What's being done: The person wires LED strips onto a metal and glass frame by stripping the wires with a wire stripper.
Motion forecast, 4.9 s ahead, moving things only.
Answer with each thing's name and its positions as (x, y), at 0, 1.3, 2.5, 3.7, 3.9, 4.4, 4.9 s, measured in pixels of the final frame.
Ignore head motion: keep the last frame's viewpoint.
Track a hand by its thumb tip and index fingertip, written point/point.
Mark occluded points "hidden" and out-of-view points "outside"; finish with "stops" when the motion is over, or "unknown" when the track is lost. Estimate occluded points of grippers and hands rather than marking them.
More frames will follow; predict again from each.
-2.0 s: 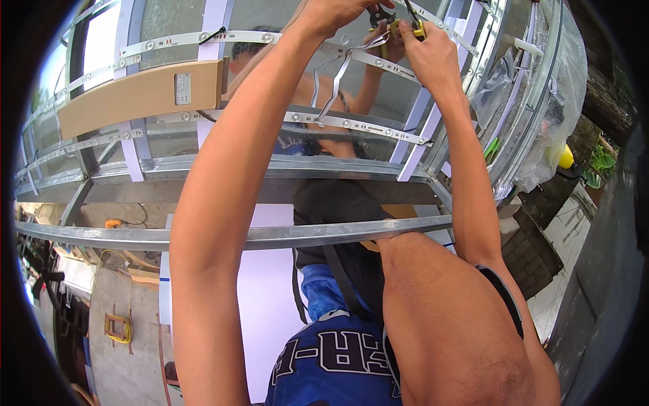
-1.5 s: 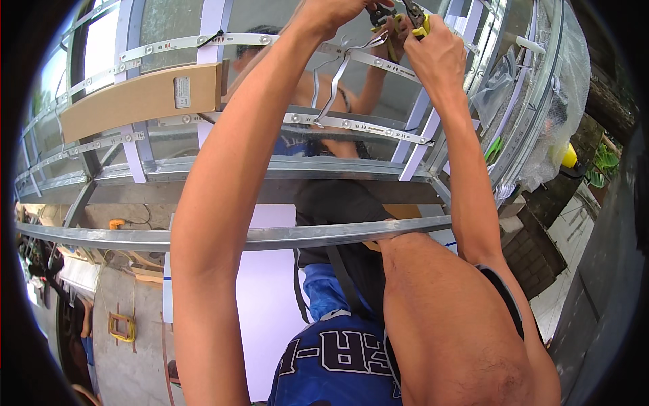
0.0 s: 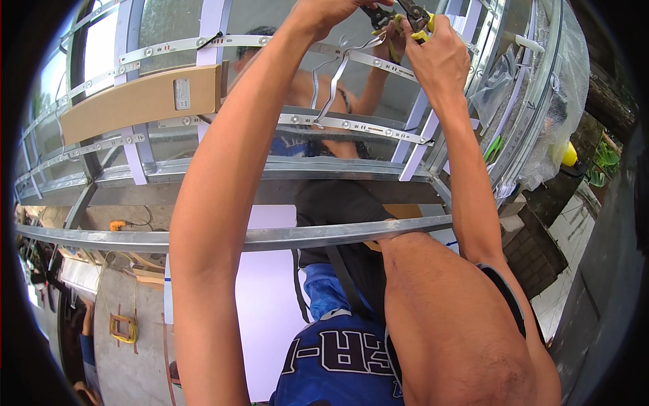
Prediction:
yellow and black wire stripper: (420, 22) (413, 22) (412, 22) (417, 22) (414, 23) (445, 24) (525, 59)
right hand: (402, 23)/(430, 29) (396, 23)/(396, 39) (391, 24)/(398, 40) (405, 24)/(409, 34) (401, 25)/(402, 37) (423, 21)/(430, 47) (503, 52)/(504, 65)

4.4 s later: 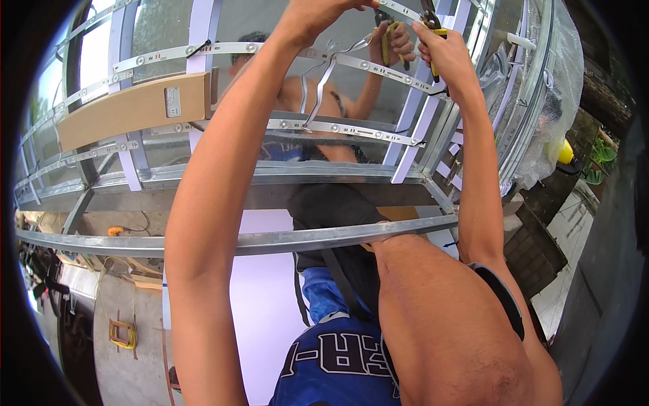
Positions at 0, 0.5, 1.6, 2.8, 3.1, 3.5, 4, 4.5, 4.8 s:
yellow and black wire stripper: (433, 24) (515, 56) (549, 147) (492, 52) (450, 21) (565, 104) (486, 90) (535, 130) (496, 155)
left hand: outside (367, 0)/outside outside outside outside outside (505, 71)/(476, 50) (516, 63)/(503, 64) (514, 201)/(521, 178)
right hand: (411, 22)/(419, 47) (492, 50)/(495, 63) (538, 133)/(542, 136) (477, 49)/(489, 37) (434, 22)/(449, 15) (548, 87)/(554, 93) (471, 105)/(513, 74) (515, 125)/(543, 125) (486, 146)/(493, 152)

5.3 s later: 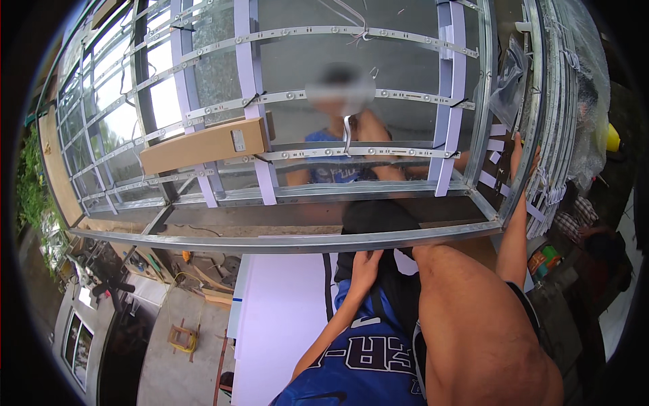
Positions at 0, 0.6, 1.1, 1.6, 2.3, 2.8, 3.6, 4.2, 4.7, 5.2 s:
yellow and black wire stripper: (551, 140) (559, 116) (557, 115) (545, 121) (529, 109) (587, 132) (420, 17) (398, 14) (392, 10) (405, 5)
white LED strip wire: (348, 9) (348, 9) (348, 9) (348, 9) (348, 9) (348, 9) (361, 14) (369, 8) (363, 16) (361, 23)
left hand: (379, 248)/(379, 240) (375, 234)/(381, 230) (373, 235)/(373, 226) (366, 234)/(372, 227) (343, 219)/(346, 215) (379, 267)/(378, 259) outside outside outside outside
right hand: (516, 135)/(529, 145) (542, 104)/(558, 113) (546, 103)/(551, 110) (537, 108)/(543, 114) (520, 97)/(536, 109) (578, 115)/(581, 117) outside outside outside outside

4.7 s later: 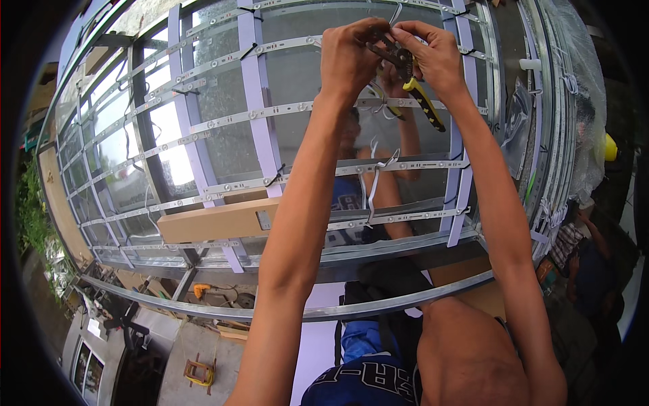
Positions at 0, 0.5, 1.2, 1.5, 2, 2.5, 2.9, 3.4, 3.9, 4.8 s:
yellow and black wire stripper: (407, 71) (418, 61) (413, 63) (424, 67) (423, 74) (411, 71) (432, 63) (423, 60) (427, 57) (479, 76)
white LED strip wire: (377, 79) (375, 84) (361, 73) (361, 73) (369, 79) (372, 84) (374, 81) (374, 85) (372, 82) (378, 85)
left hand: (383, 40)/(386, 27) (384, 30)/(385, 22) (377, 27)/(377, 23) (387, 26)/(385, 19) (391, 26)/(385, 18) (382, 36)/(384, 27) (393, 35)/(392, 26) (383, 39)/(382, 36) (386, 28)/(390, 27) (392, 32)/(394, 29)
right hand: (393, 32)/(389, 34) (397, 22)/(386, 25) (394, 20)/(388, 27) (397, 18)/(395, 28) (394, 17)/(394, 31) (387, 22)/(387, 39) (402, 13)/(396, 31) (413, 17)/(412, 36) (425, 22)/(413, 36) (485, 120)/(443, 54)

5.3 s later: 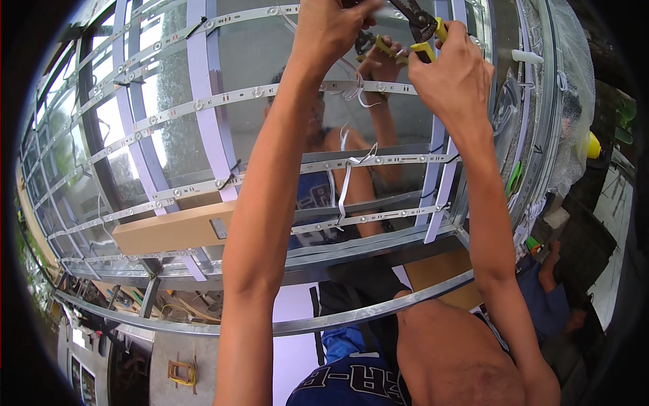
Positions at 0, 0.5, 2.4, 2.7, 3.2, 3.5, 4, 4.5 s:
yellow and black wire stripper: (424, 28) (431, 32) (404, 27) (396, 26) (398, 31) (398, 33) (399, 39) (396, 39)
left hand: (374, 1)/(377, 3) (374, 1)/(376, 5) (366, 4)/(371, 6) (364, 6)/(371, 7) (366, 4)/(371, 7) (364, 6)/(370, 9) stops
right hand: (420, 50)/(446, 30) (410, 38)/(429, 33) (388, 50)/(431, 27) (379, 48)/(421, 29) (390, 54)/(418, 38) (389, 54)/(419, 42) (390, 61)/(414, 51) (387, 61)/(410, 52)

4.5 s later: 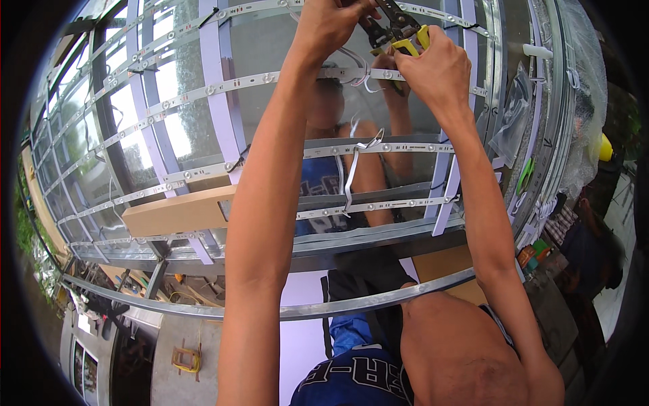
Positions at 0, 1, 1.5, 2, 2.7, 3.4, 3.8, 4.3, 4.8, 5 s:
yellow and black wire stripper: (406, 29) (405, 30) (405, 33) (403, 35) (406, 30) (459, 37) (611, 134) (417, 44) (416, 34) (417, 35)
left hand: (372, 0)/(376, 3) outside/(377, 3) outside/(375, 2) outside outside/(375, 3) outside outside outside (390, 6)/(385, 2) (393, 4)/outside
right hand: (396, 51)/(420, 43) (391, 47)/(420, 41) (391, 54)/(403, 50) (392, 53)/(391, 65) (399, 52)/(422, 44) (448, 57)/(471, 45) (626, 138)/(614, 116) (404, 66)/(432, 57) (402, 56)/(438, 38) (403, 57)/(438, 39)

